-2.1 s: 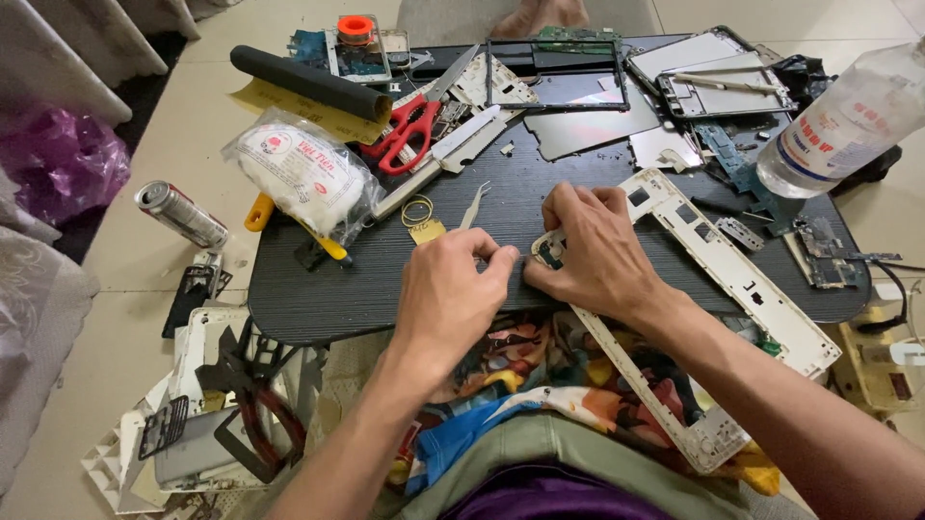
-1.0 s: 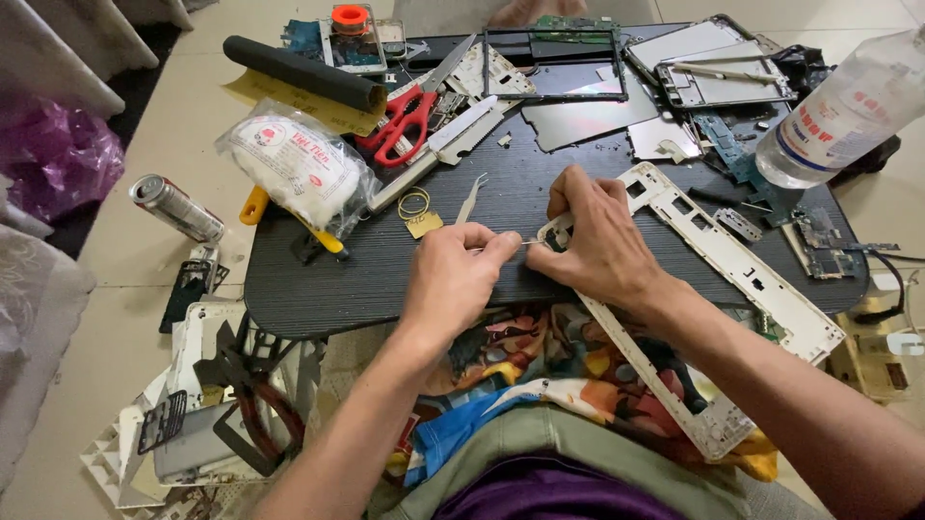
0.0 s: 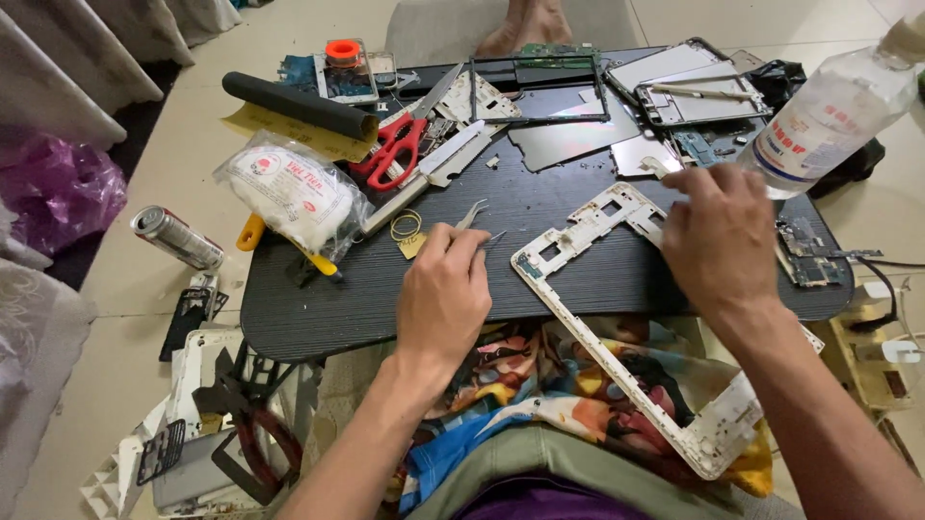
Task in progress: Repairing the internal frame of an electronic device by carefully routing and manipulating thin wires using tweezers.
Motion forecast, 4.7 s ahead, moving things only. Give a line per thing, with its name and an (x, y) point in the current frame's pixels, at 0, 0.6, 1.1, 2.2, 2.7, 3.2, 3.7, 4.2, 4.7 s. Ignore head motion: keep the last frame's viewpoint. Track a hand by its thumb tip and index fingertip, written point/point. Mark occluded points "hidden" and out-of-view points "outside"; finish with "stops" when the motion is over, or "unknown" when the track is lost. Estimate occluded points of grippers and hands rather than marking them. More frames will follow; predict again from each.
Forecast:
white plastic tablet frame: (668, 238) (668, 238) (668, 238) (687, 268) stops
small thin precision screwdriver: (490, 241) (494, 249) (496, 251) (477, 262) (484, 269) (482, 269) (478, 271) (471, 263) (477, 271)
left hand: (478, 252)/(485, 237) (483, 261)/(486, 245) (483, 258)/(487, 249) (460, 266)/(461, 269) (467, 273)/(471, 275) (466, 272)/(482, 278) (467, 276)/(472, 284) (450, 266)/(470, 308) (465, 277)/(471, 287)
right hand: (689, 209)/(675, 182) (685, 163)/(685, 154) (674, 153)/(692, 159) (502, 321)/(521, 220) (513, 288)/(516, 249) (514, 267)/(511, 263) (509, 262)/(507, 262) (529, 237)/(527, 236) (487, 309)/(490, 307)

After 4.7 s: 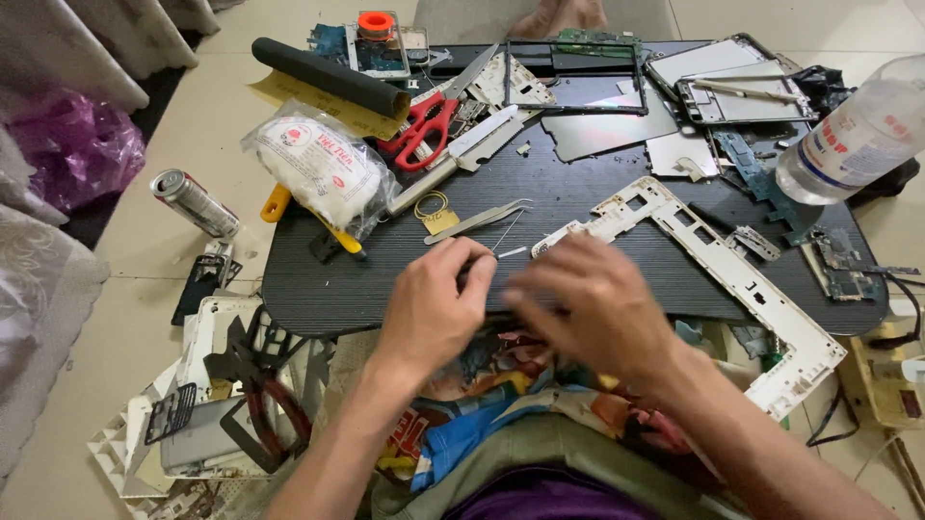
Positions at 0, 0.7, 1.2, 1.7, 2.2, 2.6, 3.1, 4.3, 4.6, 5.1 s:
white plastic tablet frame: (731, 270) (730, 262) (731, 261) (737, 266) (742, 272) (745, 270) (727, 273) (727, 288) stops
small thin precision screwdriver: (503, 256) (510, 259) (512, 259) (516, 254) (523, 255) (529, 256) (515, 248) (522, 246) (517, 243) (513, 241)
left hand: (491, 261)/(495, 272) (498, 261)/(501, 265) (497, 257)/(501, 266) (502, 246)/(505, 269) (524, 252)/(524, 270) (519, 253)/(514, 275) (507, 245)/(506, 270) (511, 242)/(510, 258) (505, 242)/(509, 258) (503, 240)/(509, 252)
right hand: (511, 295)/(514, 293) (537, 276)/(542, 223) (537, 275)/(541, 223) (540, 273)/(548, 234) (548, 265)/(551, 238) (586, 264)/(562, 229) (577, 268)/(548, 223) (562, 268)/(565, 224) (566, 262)/(557, 216) (560, 259)/(562, 214)

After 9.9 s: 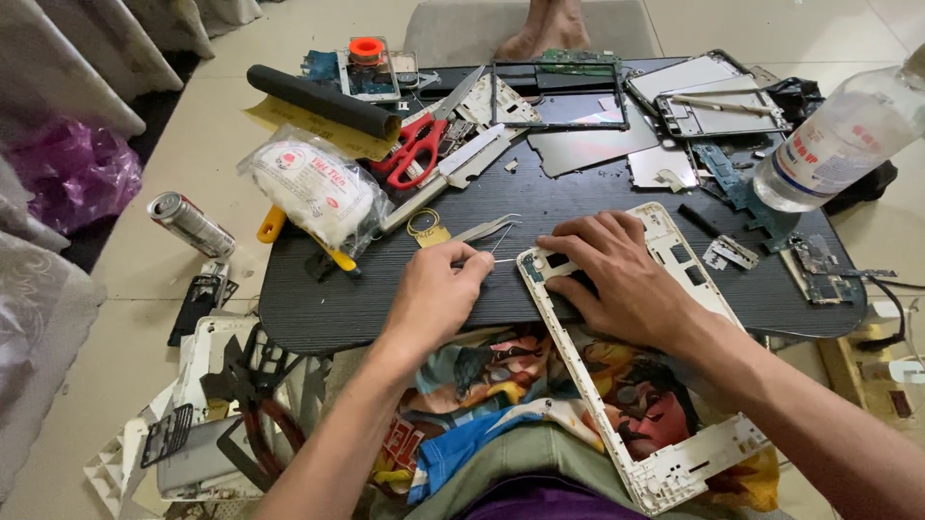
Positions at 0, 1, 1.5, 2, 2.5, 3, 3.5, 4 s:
small thin precision screwdriver: (497, 261) (508, 252) (514, 267) (525, 262) (526, 264) (522, 266) (529, 262) (523, 256)
left hand: (488, 261)/(493, 275) (500, 253)/(505, 275) (510, 269)/(517, 279) (522, 266)/(521, 273) (514, 264)/(518, 277) (511, 265)/(518, 277) (527, 259)/(528, 277) (518, 256)/(519, 264)

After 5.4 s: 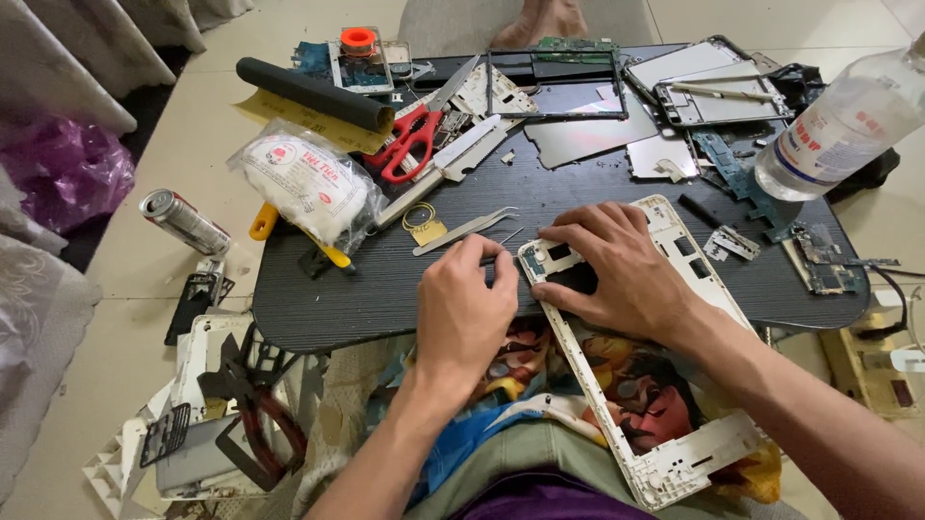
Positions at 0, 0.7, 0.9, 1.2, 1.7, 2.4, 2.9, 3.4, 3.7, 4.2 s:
white plastic tablet frame: (714, 292) (725, 284) (730, 285) (732, 284) (731, 285) (739, 283) (740, 282) (740, 283) (736, 286) (727, 326)
small thin precision screwdriver: (496, 259) (515, 256) (516, 256) (527, 261) (527, 265) (538, 273) (537, 276) (537, 278) (536, 272) (516, 236)
left hand: (501, 256)/(504, 260) (508, 258)/(510, 260) (507, 257)/(512, 259) (520, 262)/(525, 267) (517, 265)/(521, 271) (531, 271)/(527, 289) (525, 275)/(526, 291) (530, 271)/(529, 282) (528, 269)/(524, 281) (510, 238)/(507, 245)
right hand: (533, 289)/(541, 234) (541, 290)/(557, 239) (546, 283)/(564, 243) (548, 284)/(562, 246) (546, 286)/(565, 249) (548, 285)/(570, 251) (543, 289)/(567, 254) (541, 287)/(568, 255) (542, 278)/(561, 249) (567, 258)/(545, 224)

